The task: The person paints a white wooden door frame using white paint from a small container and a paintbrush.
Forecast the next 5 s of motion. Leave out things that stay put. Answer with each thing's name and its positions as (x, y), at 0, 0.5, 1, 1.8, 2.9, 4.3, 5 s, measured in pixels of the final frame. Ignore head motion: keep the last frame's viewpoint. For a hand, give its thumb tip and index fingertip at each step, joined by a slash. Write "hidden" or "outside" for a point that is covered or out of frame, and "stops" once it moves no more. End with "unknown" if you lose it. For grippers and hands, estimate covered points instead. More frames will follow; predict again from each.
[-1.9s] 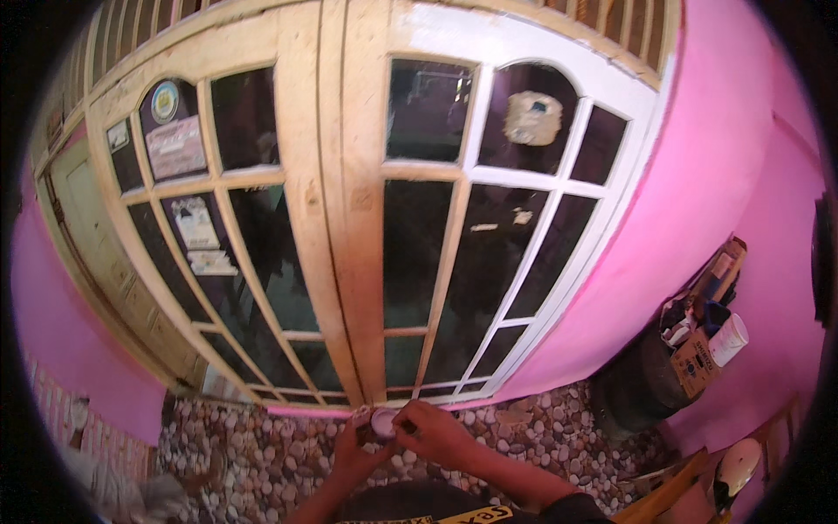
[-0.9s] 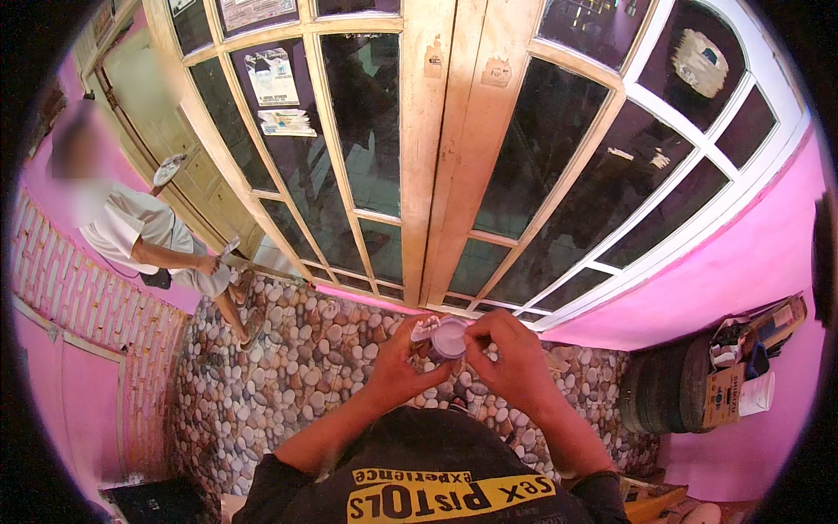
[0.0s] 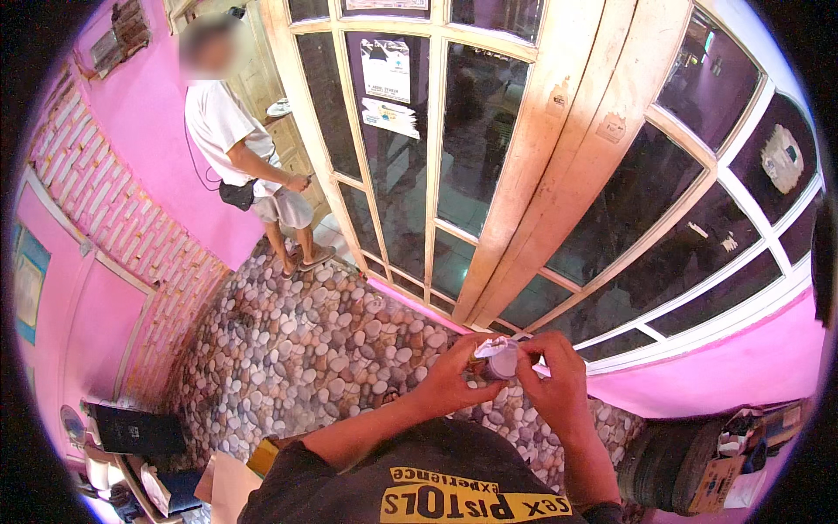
small can of white paint: (503, 362) (493, 364) (489, 366) (397, 344) (257, 218) (273, 133) (270, 134)
wooden-handled paintbrush: (487, 350) (474, 353) (464, 358) (383, 335) (247, 223) (271, 132) (268, 132)
left hand: (500, 384)/(499, 337) (494, 390)/(494, 344) (486, 393)/(487, 350) (399, 368)/(390, 324) (262, 232)/(255, 210) (264, 144)/(278, 126) (259, 146)/(275, 126)
right hand: (521, 358)/(528, 352) (509, 368)/(516, 358) (507, 374)/(512, 367) (400, 344)/(402, 335) (255, 205)/(253, 197) (273, 129)/(276, 123) (265, 130)/(269, 125)

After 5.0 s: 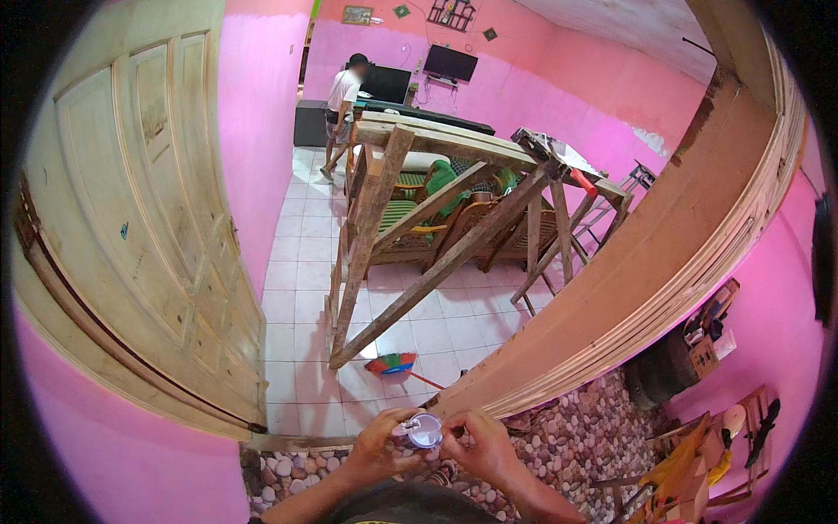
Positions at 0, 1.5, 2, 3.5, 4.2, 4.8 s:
small can of white paint: (423, 431) (423, 431) (427, 417) (385, 377) (393, 379) (397, 376)
wooden-handled paintbrush: (402, 428) (405, 430) (408, 416) (368, 369) (376, 369) (379, 366)
left hand: (424, 458)/(416, 414) (425, 456)/(421, 412) (429, 443)/(422, 400) (377, 404)/(387, 358) (382, 403)/(397, 363) (381, 399)/(397, 360)
right hand: (440, 436)/(447, 426) (440, 430)/(446, 422) (446, 418)/(453, 409) (395, 380)/(406, 374) (403, 382)/(414, 375) (406, 381)/(417, 375)

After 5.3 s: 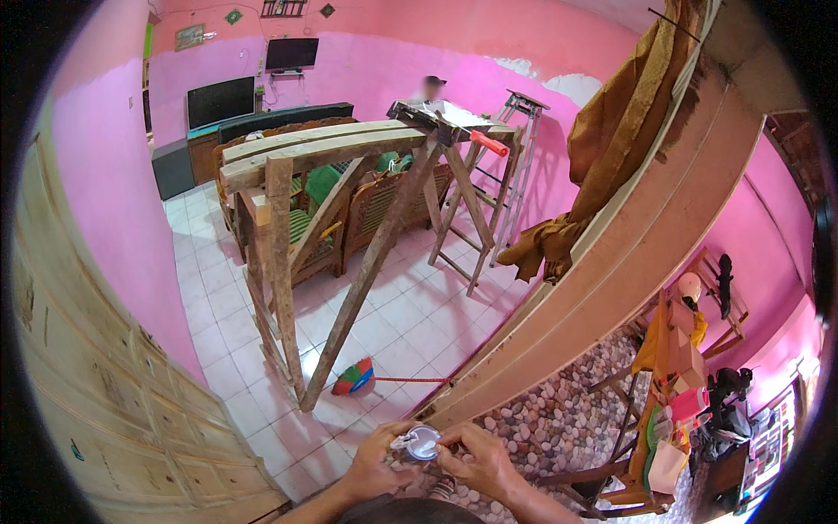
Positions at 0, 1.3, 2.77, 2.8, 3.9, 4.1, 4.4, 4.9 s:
small can of white paint: (422, 443) (580, 449) (651, 350) (651, 348) (643, 298) (635, 296) (630, 283) (629, 267)
wooden-handled paintbrush: (401, 443) (566, 446) (643, 343) (643, 342) (638, 295) (629, 292) (625, 280) (645, 246)
left hand: (421, 467)/(416, 426) (580, 466)/(580, 432) (651, 361)/(651, 341) (651, 359)/(651, 339) (647, 305)/(638, 296) (635, 302)/(628, 294) (631, 289)/(625, 280) (631, 273)/(624, 266)
right hand: (438, 452)/(443, 440) (600, 449)/(607, 442) (665, 343)/(665, 339) (664, 341)/(665, 337) (651, 297)/(654, 294) (648, 291)/(652, 289) (642, 278)/(646, 276) (645, 252)/(647, 249)

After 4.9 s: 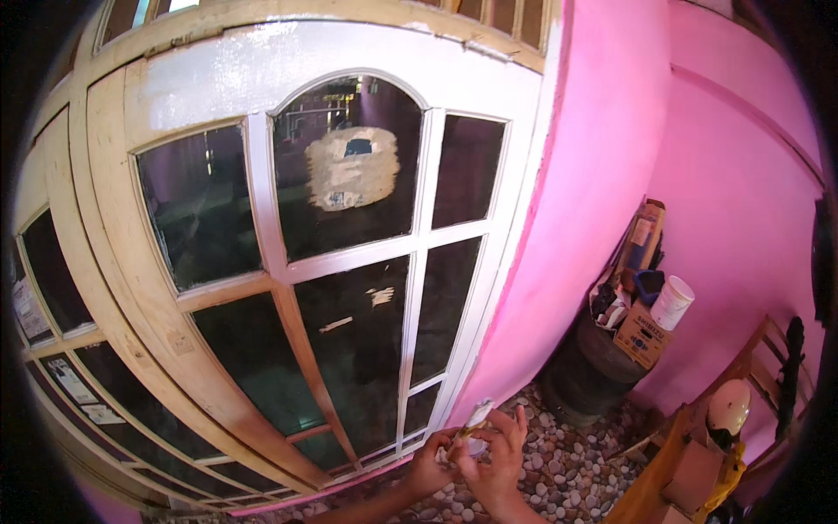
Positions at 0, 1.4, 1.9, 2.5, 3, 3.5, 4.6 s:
small can of white paint: (469, 447) (493, 468) (490, 467) (457, 472) (427, 487) (408, 501) (395, 504)
wooden-handled paintbrush: (469, 427) (501, 432) (497, 438) (470, 436) (444, 448) stops
small wooden stirring stick: hidden (491, 452) (485, 454) hidden hidden hidden (387, 489)
left hand: (469, 463)/(452, 444) (505, 481)/(478, 457) (502, 479)/(475, 456) (472, 484)/(442, 459) (444, 500)/(413, 473) (428, 512)/(397, 486) (414, 514)/(381, 490)
right hand: (459, 444)/(476, 437) (496, 444)/(496, 447) (488, 457)/(491, 456) (462, 457)/(472, 455) (437, 471)/(447, 469) (432, 473)/(442, 474) (459, 459)/(457, 459)

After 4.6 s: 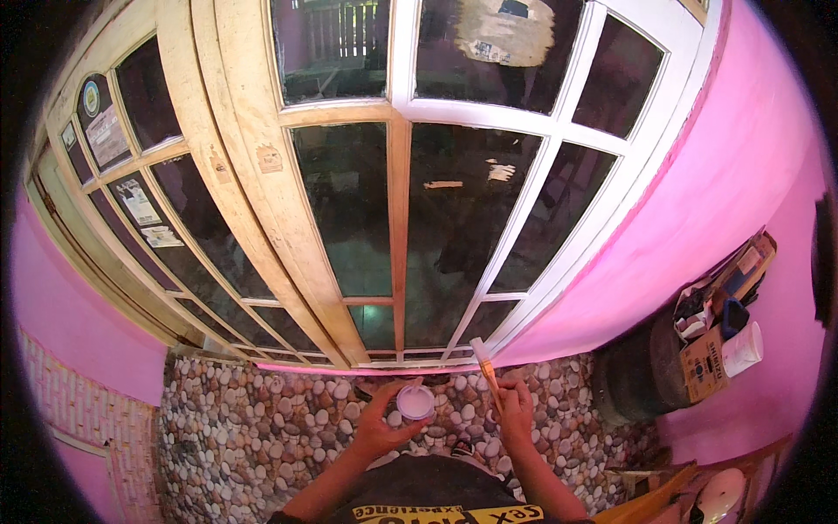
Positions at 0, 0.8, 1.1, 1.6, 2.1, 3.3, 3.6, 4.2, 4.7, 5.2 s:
small can of white paint: (415, 403) (435, 417) (429, 416) (421, 415) (409, 414) (369, 378) (372, 368) (358, 339) (348, 333) (346, 328)
wooden-handled paintbrush: (488, 371) (423, 385) (414, 387) (399, 387) (389, 387) (464, 329) (463, 307) (394, 329) (366, 324) (363, 315)
small wooden stirring stick: (415, 385) (441, 398) hidden hidden hidden (371, 357) (373, 346) (363, 317) (357, 310) (356, 305)
left hand: (426, 423)/(409, 383) (439, 439)/(433, 397) (436, 439)/(428, 397) (429, 438)/(418, 395) (415, 436)/(404, 393) (381, 402)/(360, 359) (389, 390)/(363, 349) (374, 362)/(351, 315) (357, 356)/(345, 311) (356, 354)/(344, 307)
right hand: (498, 387)/(496, 386) (452, 403)/(445, 391) (447, 403)/(441, 393) (439, 402)/(436, 393) (427, 402)/(421, 395) (499, 331)/(489, 330) (505, 305)/(491, 305) (423, 326)/(424, 320) (371, 322)/(377, 316) (371, 314)/(376, 308)

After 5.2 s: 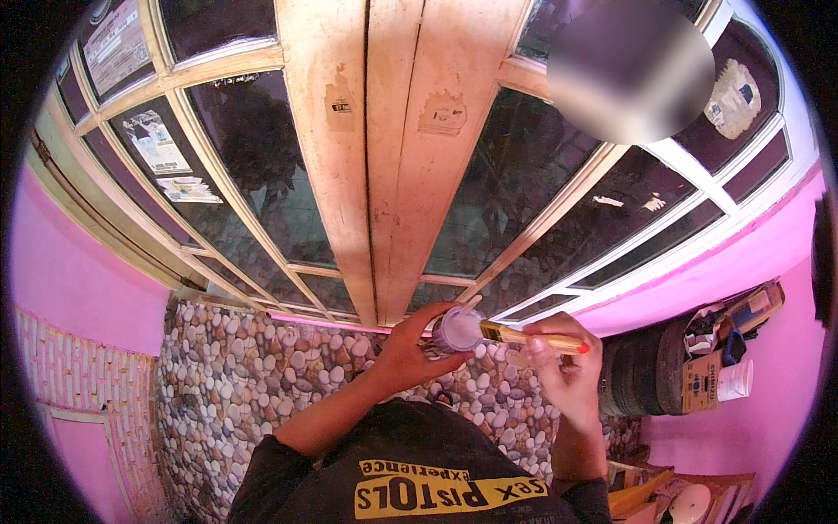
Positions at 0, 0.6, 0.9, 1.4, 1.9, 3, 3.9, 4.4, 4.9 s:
small can of white paint: (457, 330) (464, 326) (468, 320) (492, 321) (474, 330) (441, 345) (437, 348) stops
wooden-handled paintbrush: (517, 337) (529, 323) (529, 324) (543, 326) (619, 284) (651, 205) (637, 219) (617, 235) (601, 248)
small wooden stirring stick: (471, 304) (474, 298) (481, 293) (503, 289) (483, 304) (448, 318) (443, 322) stops
left hand: (468, 361)/(455, 304) (475, 352)/(459, 298) (480, 348)/(465, 294) (499, 346)/(490, 293) (485, 357)/(468, 306) (454, 371)/(433, 322) (450, 373)/(428, 325) stops
right hand: (531, 338)/(532, 330) (574, 317)/(561, 319) (574, 318)/(561, 323) (597, 325)/(577, 330) (651, 312)/(640, 304) (645, 234)/(658, 222) (625, 245)/(645, 235) (606, 259)/(624, 248) (592, 270)/(609, 258)

